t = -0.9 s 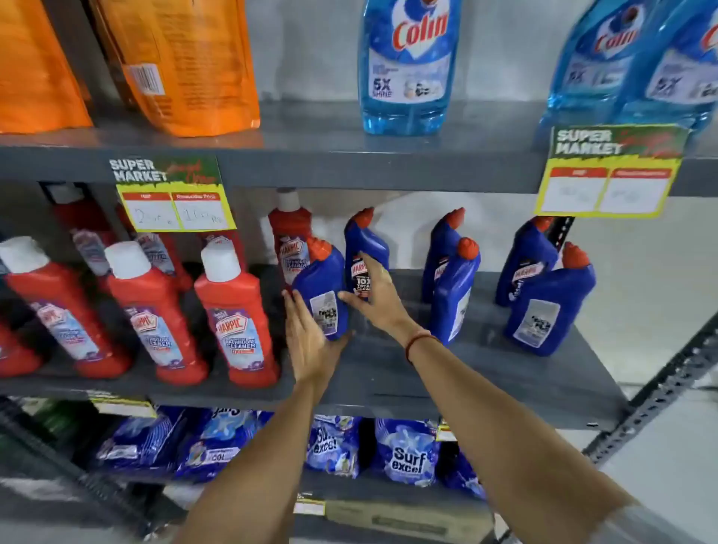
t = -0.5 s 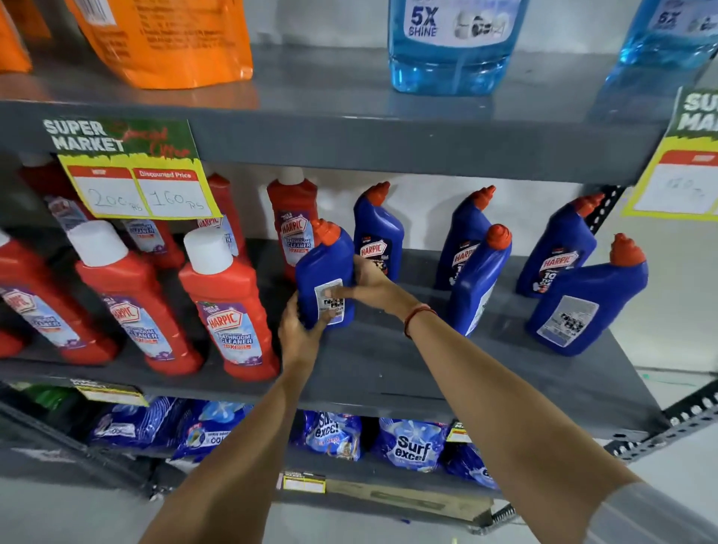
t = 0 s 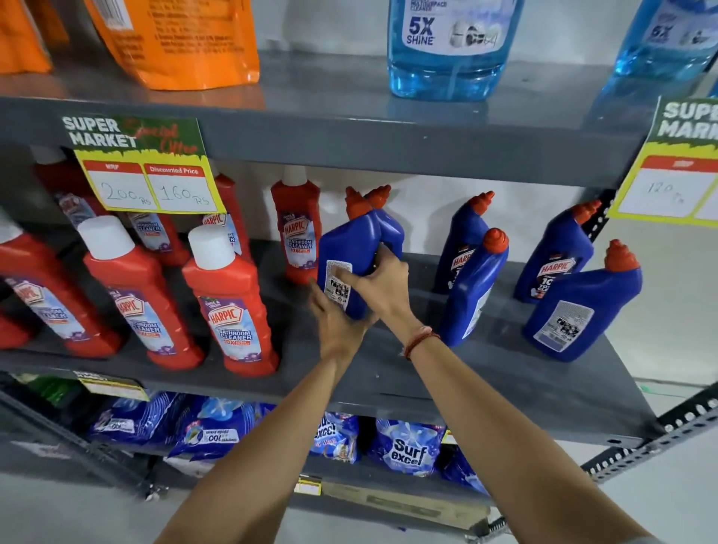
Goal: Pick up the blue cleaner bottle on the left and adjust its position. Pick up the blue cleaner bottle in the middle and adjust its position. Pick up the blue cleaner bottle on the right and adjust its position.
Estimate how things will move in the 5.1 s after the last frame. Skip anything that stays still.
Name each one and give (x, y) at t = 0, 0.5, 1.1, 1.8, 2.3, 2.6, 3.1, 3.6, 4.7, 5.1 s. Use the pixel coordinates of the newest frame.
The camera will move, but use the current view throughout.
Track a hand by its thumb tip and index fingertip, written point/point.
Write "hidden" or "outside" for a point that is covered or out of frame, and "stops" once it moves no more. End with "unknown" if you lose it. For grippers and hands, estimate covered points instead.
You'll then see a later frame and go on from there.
blue Harpic bottle with orange cap: (348, 261) (372, 268) (368, 285) stops
blue Harpic bottle with orange cap: (471, 293) (471, 293) (471, 293) (471, 293) (479, 290) (497, 278) (490, 283) (479, 295) stops
blue Harpic bottle with orange cap: (581, 307) (581, 307) (581, 307) (581, 307) (581, 307) (581, 307) (581, 307) (581, 307) (575, 302) (587, 279)
left hand: (382, 317)/(317, 278) (382, 324)/(378, 298) (363, 334)/(359, 309) (462, 337)/(432, 300) (475, 331)/(458, 313) (490, 333)/(467, 304) (482, 348)/(478, 319) (473, 348)/(462, 316) (583, 363)/(544, 315) (596, 338)/(562, 291)
right hand: (336, 268)/(361, 249) (360, 285)/(379, 243) (367, 296)/(382, 265) (477, 317)/(510, 276) (474, 303)/(480, 273) (479, 276)/(505, 261) (498, 287)/(526, 248) (473, 299)/(491, 267) (566, 310)/(583, 303) (581, 288)/(605, 278)

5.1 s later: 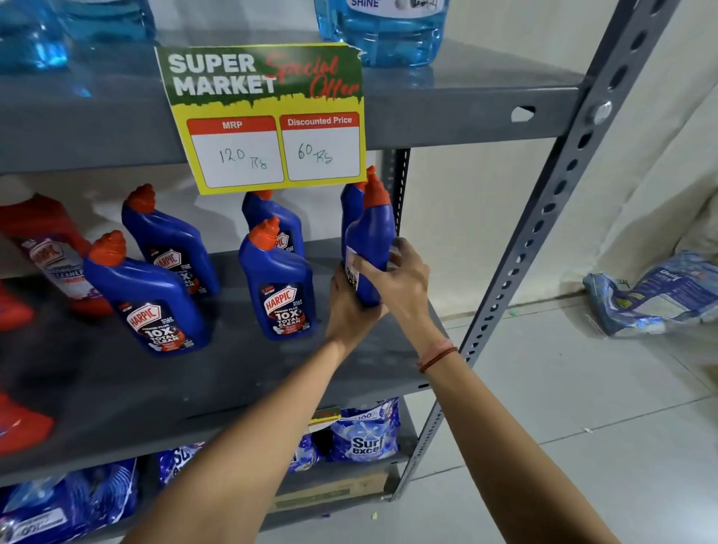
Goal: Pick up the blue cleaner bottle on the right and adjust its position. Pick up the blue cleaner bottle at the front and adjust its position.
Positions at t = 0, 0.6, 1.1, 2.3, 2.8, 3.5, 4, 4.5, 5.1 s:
blue Harpic bottle with orange cap: (277, 285) (277, 285) (277, 285) (277, 285) (277, 285) (275, 292) (279, 332) (277, 338) (277, 338)
blue Harpic bottle with orange cap: (369, 245) (376, 263) (373, 268) (399, 312) (397, 320) stops
left hand: (389, 298)/(358, 260) (392, 314)/(382, 284) (369, 322)/(353, 305) (379, 366)/(370, 354) (316, 362)/(312, 342) (276, 339)/(263, 323) (274, 387)/(266, 362) (217, 382)/(214, 361) (151, 347)/(143, 328)
right hand: (351, 256)/(378, 241) (367, 281)/(389, 247) (369, 300)/(387, 275) (393, 353)/(406, 332) (392, 390)/(404, 374) (289, 337)/(300, 304) (295, 380)/(309, 341) (293, 403)/(300, 390) (167, 343)/(188, 308)

